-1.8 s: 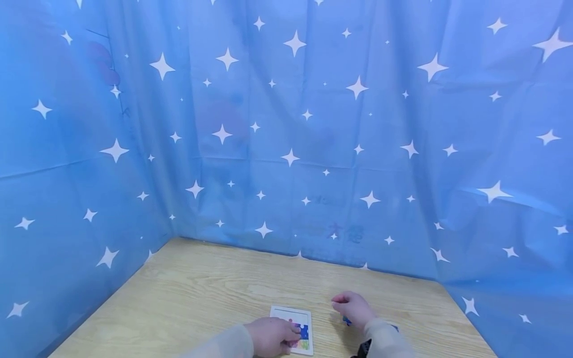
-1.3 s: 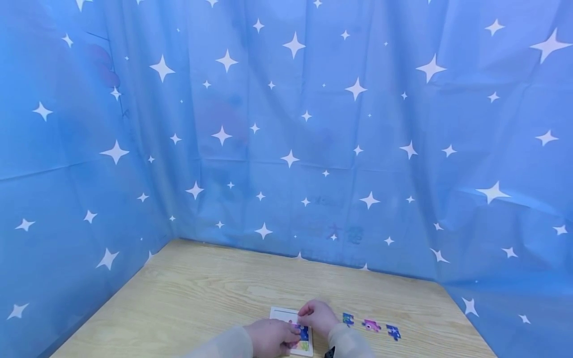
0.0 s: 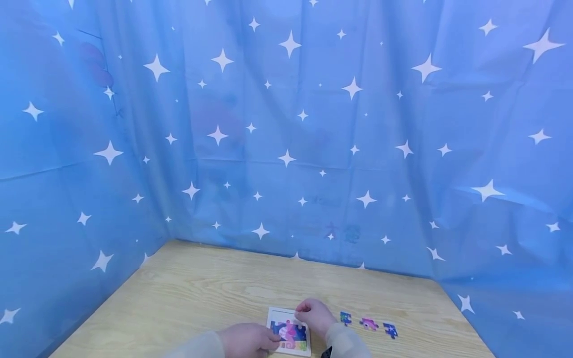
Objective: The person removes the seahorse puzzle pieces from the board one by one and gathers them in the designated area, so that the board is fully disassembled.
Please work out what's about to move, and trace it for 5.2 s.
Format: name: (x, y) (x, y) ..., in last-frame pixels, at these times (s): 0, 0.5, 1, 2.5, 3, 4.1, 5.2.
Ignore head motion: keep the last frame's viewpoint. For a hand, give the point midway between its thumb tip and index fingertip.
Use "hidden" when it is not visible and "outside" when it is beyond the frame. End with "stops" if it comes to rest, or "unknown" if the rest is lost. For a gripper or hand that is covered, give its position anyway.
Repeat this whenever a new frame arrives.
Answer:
right hand: (302, 315) (282, 324) (282, 325) (282, 329) (283, 324) (286, 322) (297, 312)

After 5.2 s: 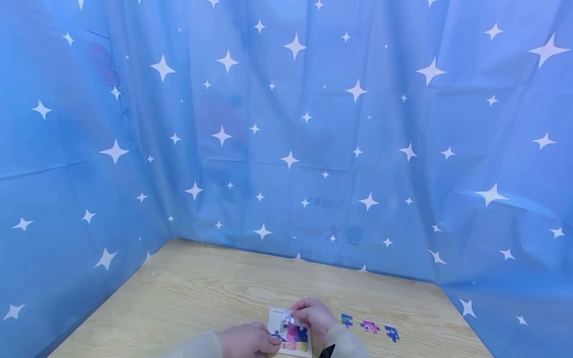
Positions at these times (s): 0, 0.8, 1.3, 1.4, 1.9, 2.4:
blue puzzle piece with white shell patch: (286, 321) (345, 332) (350, 340) (350, 340) (350, 341) hidden
right hand: (299, 313) (356, 329) (361, 337) (361, 338) (353, 332) (309, 321)

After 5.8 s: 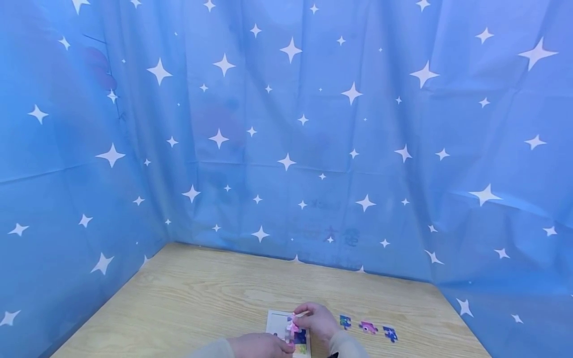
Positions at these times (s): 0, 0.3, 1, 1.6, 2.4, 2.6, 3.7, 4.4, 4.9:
pink seahorse body puzzle piece: (292, 327) (311, 324) (362, 340) (372, 347) stops
right hand: (300, 316) (319, 316) (368, 333) (377, 339) (382, 343) (373, 332) (305, 331) stops

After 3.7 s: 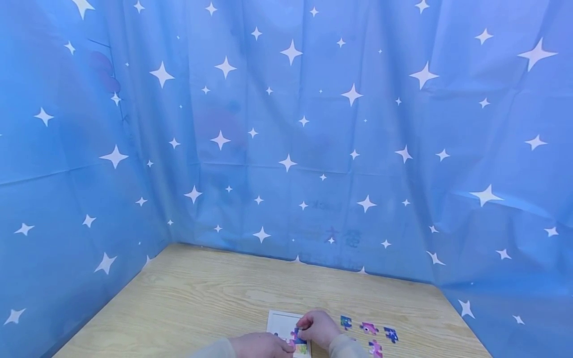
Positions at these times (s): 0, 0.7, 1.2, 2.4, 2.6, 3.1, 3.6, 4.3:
dark blue puzzle piece with pink tab: (299, 336) (299, 337) (298, 336) (299, 335) (299, 335) (299, 334) (306, 331) (354, 334)
right hand: (306, 331) (306, 332) (306, 333) (308, 330) (308, 330) (310, 328) (320, 327) (367, 330)

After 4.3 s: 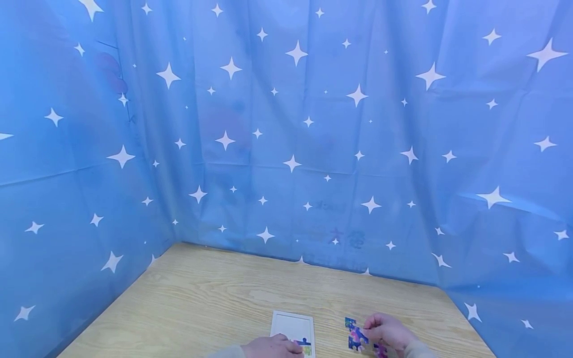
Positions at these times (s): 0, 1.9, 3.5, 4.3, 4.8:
dark blue puzzle piece with pink tab: (359, 336) (403, 354) stops
right hand: (371, 332) (410, 347) (314, 341) (305, 328) (287, 338)

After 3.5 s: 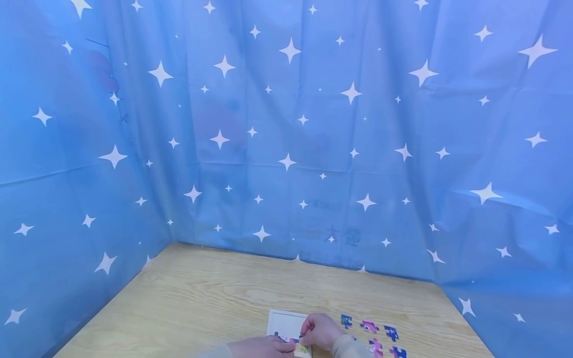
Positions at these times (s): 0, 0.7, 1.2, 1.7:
right hand: (310, 339) (301, 326) (283, 336) (283, 338)

